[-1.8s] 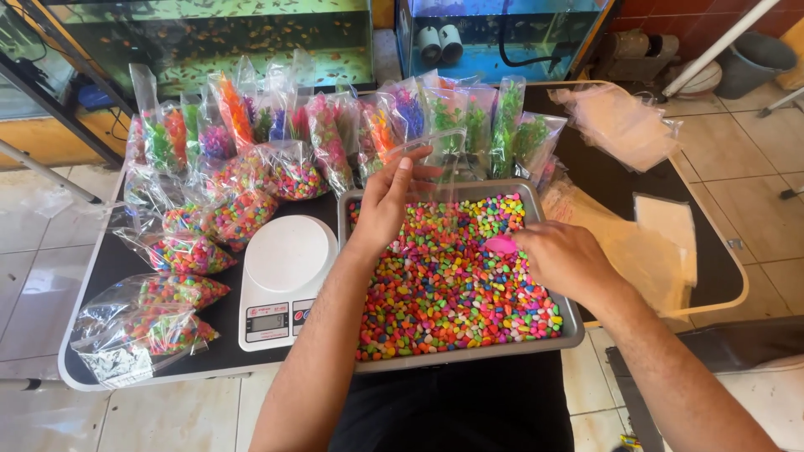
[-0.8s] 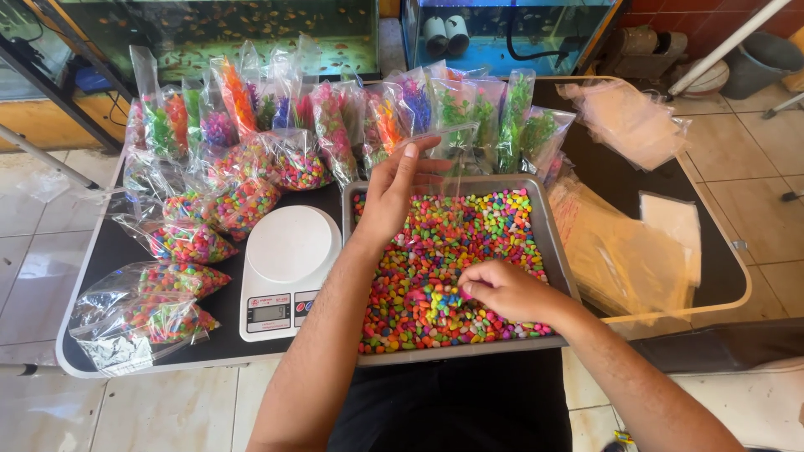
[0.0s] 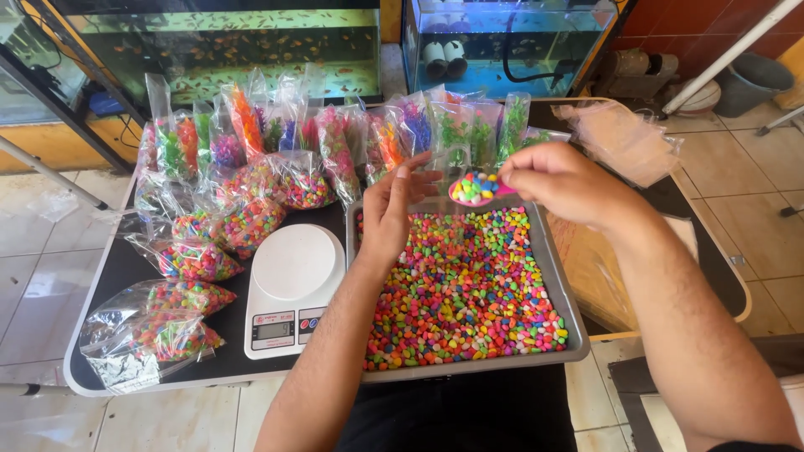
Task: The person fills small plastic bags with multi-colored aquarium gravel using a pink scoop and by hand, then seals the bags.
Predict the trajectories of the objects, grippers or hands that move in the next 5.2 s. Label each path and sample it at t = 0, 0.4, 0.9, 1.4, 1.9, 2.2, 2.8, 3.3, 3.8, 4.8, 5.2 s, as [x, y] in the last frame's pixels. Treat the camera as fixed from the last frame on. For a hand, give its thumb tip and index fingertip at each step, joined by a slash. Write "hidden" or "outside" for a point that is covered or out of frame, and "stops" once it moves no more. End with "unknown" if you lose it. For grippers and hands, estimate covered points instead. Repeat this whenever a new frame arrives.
pink plastic scoop: [490, 188] [478, 165] [462, 168] [441, 181] [508, 251] [509, 257] [465, 288] [458, 291] [474, 261] [471, 178] [433, 186]
left hand: [404, 168]/[430, 152] [404, 169]/[431, 153] [401, 169]/[428, 150] [395, 165]/[421, 138] [385, 167]/[411, 138] [405, 168]/[413, 138] [413, 167]/[429, 145] [422, 167]/[440, 152] [408, 170]/[438, 165] [396, 171]/[437, 157] [394, 170]/[432, 163]
right hand: [511, 179]/[508, 206] [495, 152]/[505, 183] [478, 156]/[475, 175] [455, 176]/[452, 189] [530, 250]/[517, 247] [522, 254]/[521, 264] [470, 287]/[455, 293] [464, 283]/[454, 296] [492, 256]/[479, 271] [487, 165]/[493, 193] [452, 181]/[460, 205]

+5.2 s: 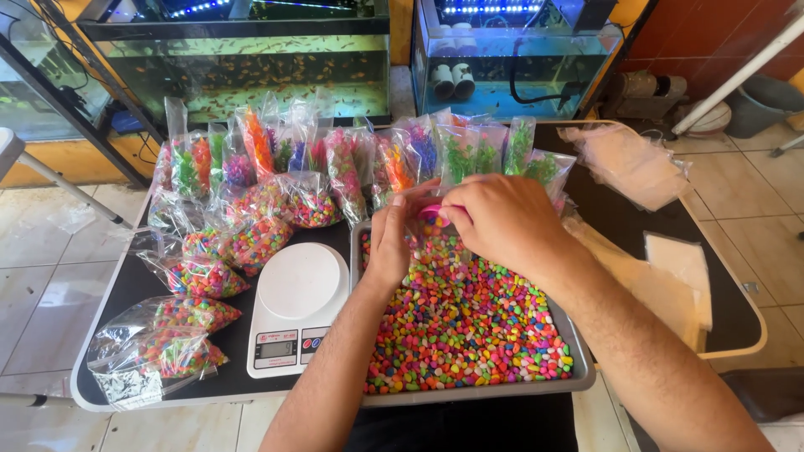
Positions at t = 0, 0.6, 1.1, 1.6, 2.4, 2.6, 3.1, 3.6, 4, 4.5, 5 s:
pink plastic scoop: [437, 210] [492, 308] [480, 296] [480, 296] [480, 296] [480, 296] [480, 296] [480, 296] [480, 298] [475, 299] [471, 305]
clear plastic bag for gravel: [437, 239] [450, 235] [471, 224] [454, 187] [461, 226] [456, 228] [460, 234] [459, 236] [458, 235] [454, 232] [447, 229]
left hand: [399, 195]/[437, 187] [417, 193]/[446, 187] [458, 242]/[462, 179] [461, 231]/[451, 213] [435, 207]/[453, 214] [424, 201]/[443, 198] [427, 202]/[435, 189] [431, 206]/[445, 210] [426, 199]/[444, 208] [418, 194]/[435, 208] [417, 193]/[432, 206]
right hand: [456, 207]/[464, 230] [489, 305]/[492, 295] [483, 192]/[474, 199] [465, 239]/[469, 198] [489, 209]/[485, 214] [483, 215]/[478, 218] [490, 213]/[490, 212] [496, 208]/[491, 216] [496, 286]/[496, 289] [495, 323]/[495, 315] [486, 314]/[488, 302]

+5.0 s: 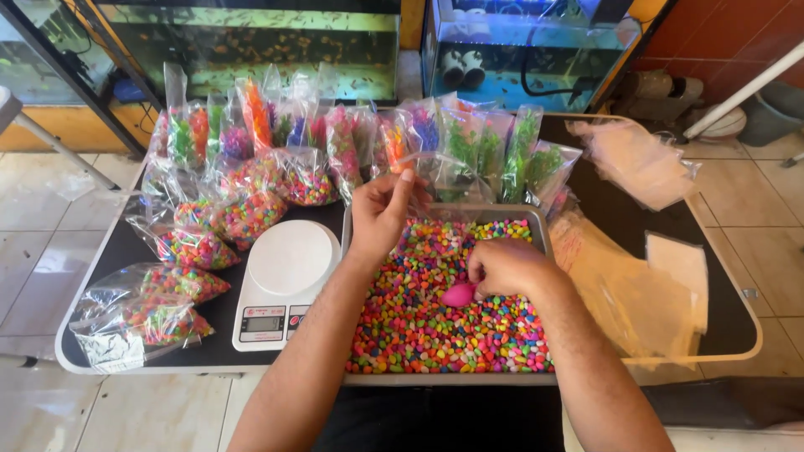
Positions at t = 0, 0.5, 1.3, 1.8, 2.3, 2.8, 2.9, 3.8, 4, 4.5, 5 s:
pink plastic scoop: [462, 293] [392, 334] [504, 251] [474, 269] [510, 273] [484, 265] [471, 261] [433, 290] [418, 300] [447, 278] [485, 276]
clear plastic bag for gravel: [442, 211] [442, 211] [453, 212] [449, 208] [445, 211] [442, 210] [448, 214] [416, 216] [412, 212] [421, 217] [445, 230]
left hand: [413, 172]/[428, 187] [415, 176]/[429, 191] [416, 173]/[429, 182] [415, 173]/[429, 180] [406, 170]/[431, 181] [406, 171]/[431, 181] [403, 171]/[429, 177] [394, 165]/[417, 163] [408, 171]/[412, 174] [404, 174]/[407, 197] [430, 191]/[426, 209]
right hand: [477, 302]/[480, 291] [399, 314]/[406, 327] [513, 237]/[509, 235] [489, 278]/[489, 271] [522, 269]/[523, 265] [492, 252]/[504, 264] [481, 250]/[492, 264] [431, 285]/[433, 297] [418, 294]/[416, 300] [456, 265]/[457, 281] [499, 259]/[491, 280]

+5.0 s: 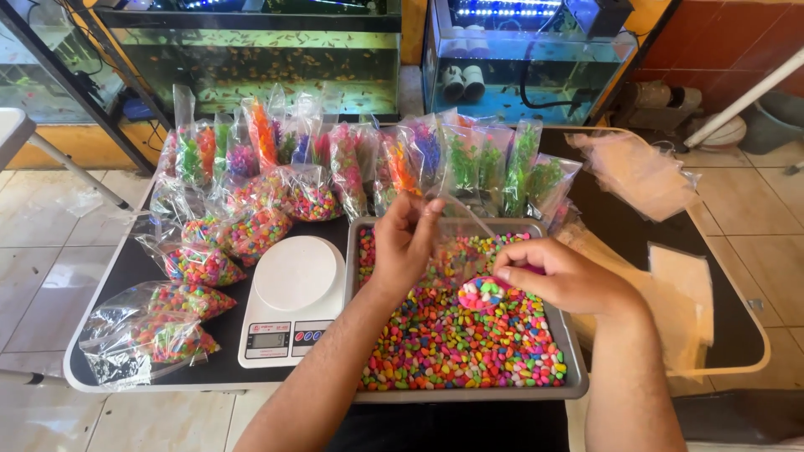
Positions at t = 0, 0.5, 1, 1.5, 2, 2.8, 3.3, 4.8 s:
pink plastic scoop: [492, 289] [529, 269] [509, 269] [504, 309] [508, 324] stops
clear plastic bag for gravel: [452, 244] [461, 273] [455, 271] [450, 269] [461, 274] [473, 260] stops
left hand: [437, 206]/[433, 223] [465, 221]/[448, 251] [445, 205]/[443, 238] [450, 226]/[455, 206] [462, 213]/[462, 255] [450, 209]/[464, 213] [454, 215]/[453, 210] [446, 255]/[442, 251]
right hand: [505, 271]/[498, 292] [538, 254]/[533, 273] [530, 255]/[513, 272] [522, 297]/[510, 312] [472, 271]/[477, 258] [515, 245]/[515, 242] [528, 248]/[527, 245] [522, 266]/[491, 221]

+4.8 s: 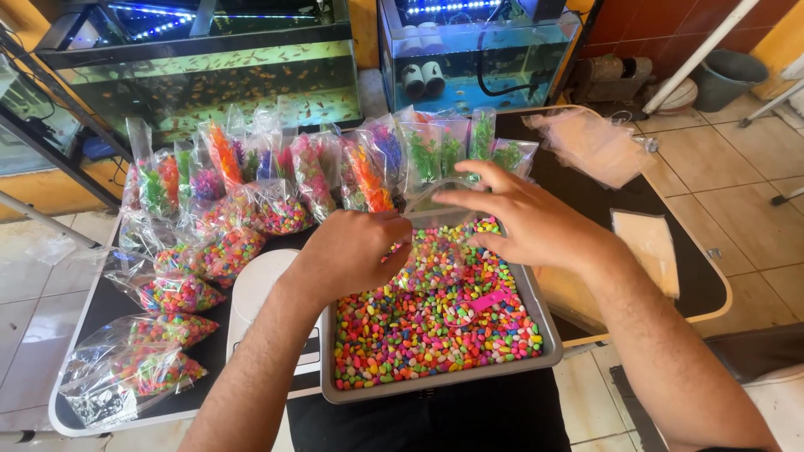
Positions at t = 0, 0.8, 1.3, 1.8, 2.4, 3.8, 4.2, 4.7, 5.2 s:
pink plastic scoop: [482, 304] [482, 304] [482, 304] [482, 304] [482, 304] [479, 198] [467, 200] [534, 281] [507, 328]
left hand: [406, 247]/[403, 244] [418, 265]/[424, 247] [390, 248]/[391, 236] [409, 238]/[408, 234] [437, 255]/[435, 246] [418, 197]/[447, 176] [416, 196]/[446, 178] [414, 199]/[446, 185] [422, 197]/[452, 187]
right hand: [478, 247]/[444, 209] [479, 238]/[472, 239] [479, 209]/[477, 216] [515, 229]/[501, 232] [497, 311]/[480, 302] [500, 206]/[497, 199] [503, 199]/[488, 195] [571, 290]/[540, 268] [532, 330]/[539, 344]

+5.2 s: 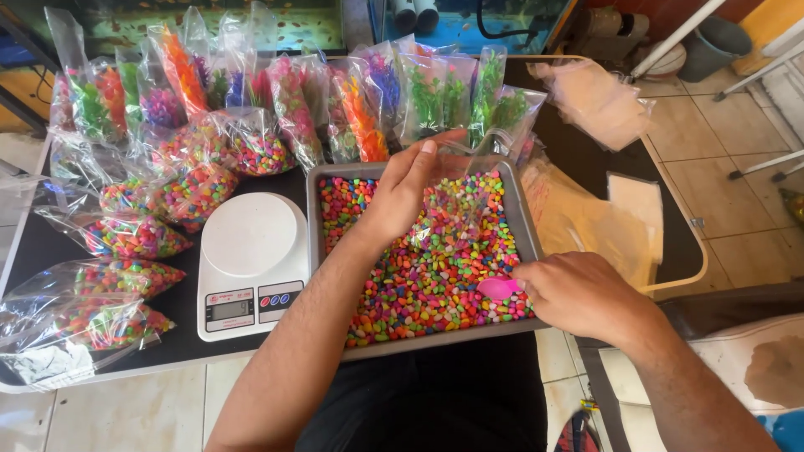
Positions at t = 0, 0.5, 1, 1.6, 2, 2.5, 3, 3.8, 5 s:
pink plastic scoop: [506, 288] [473, 291] [470, 295] [427, 280] [467, 250] [493, 152] [502, 156] [561, 156] [480, 287]
clear plastic bag for gravel: [452, 205] [451, 199] [455, 198] [455, 201] [453, 193] [453, 198] [457, 205] [457, 205] [453, 186]
left hand: [431, 140]/[464, 131] [431, 137]/[464, 129] [432, 140]/[465, 130] [423, 137]/[456, 126] [421, 140]/[455, 129] [429, 140]/[456, 132] [431, 139]/[458, 128] [441, 147]/[458, 126] [442, 147]/[464, 158]
right hand: [532, 291]/[535, 305] [485, 281]/[480, 303] [484, 291]/[481, 310] [423, 276]/[421, 294] [486, 243]/[491, 272] [511, 151]/[520, 179] [512, 155]/[526, 178] [580, 156]/[567, 174] [453, 239]/[483, 198]

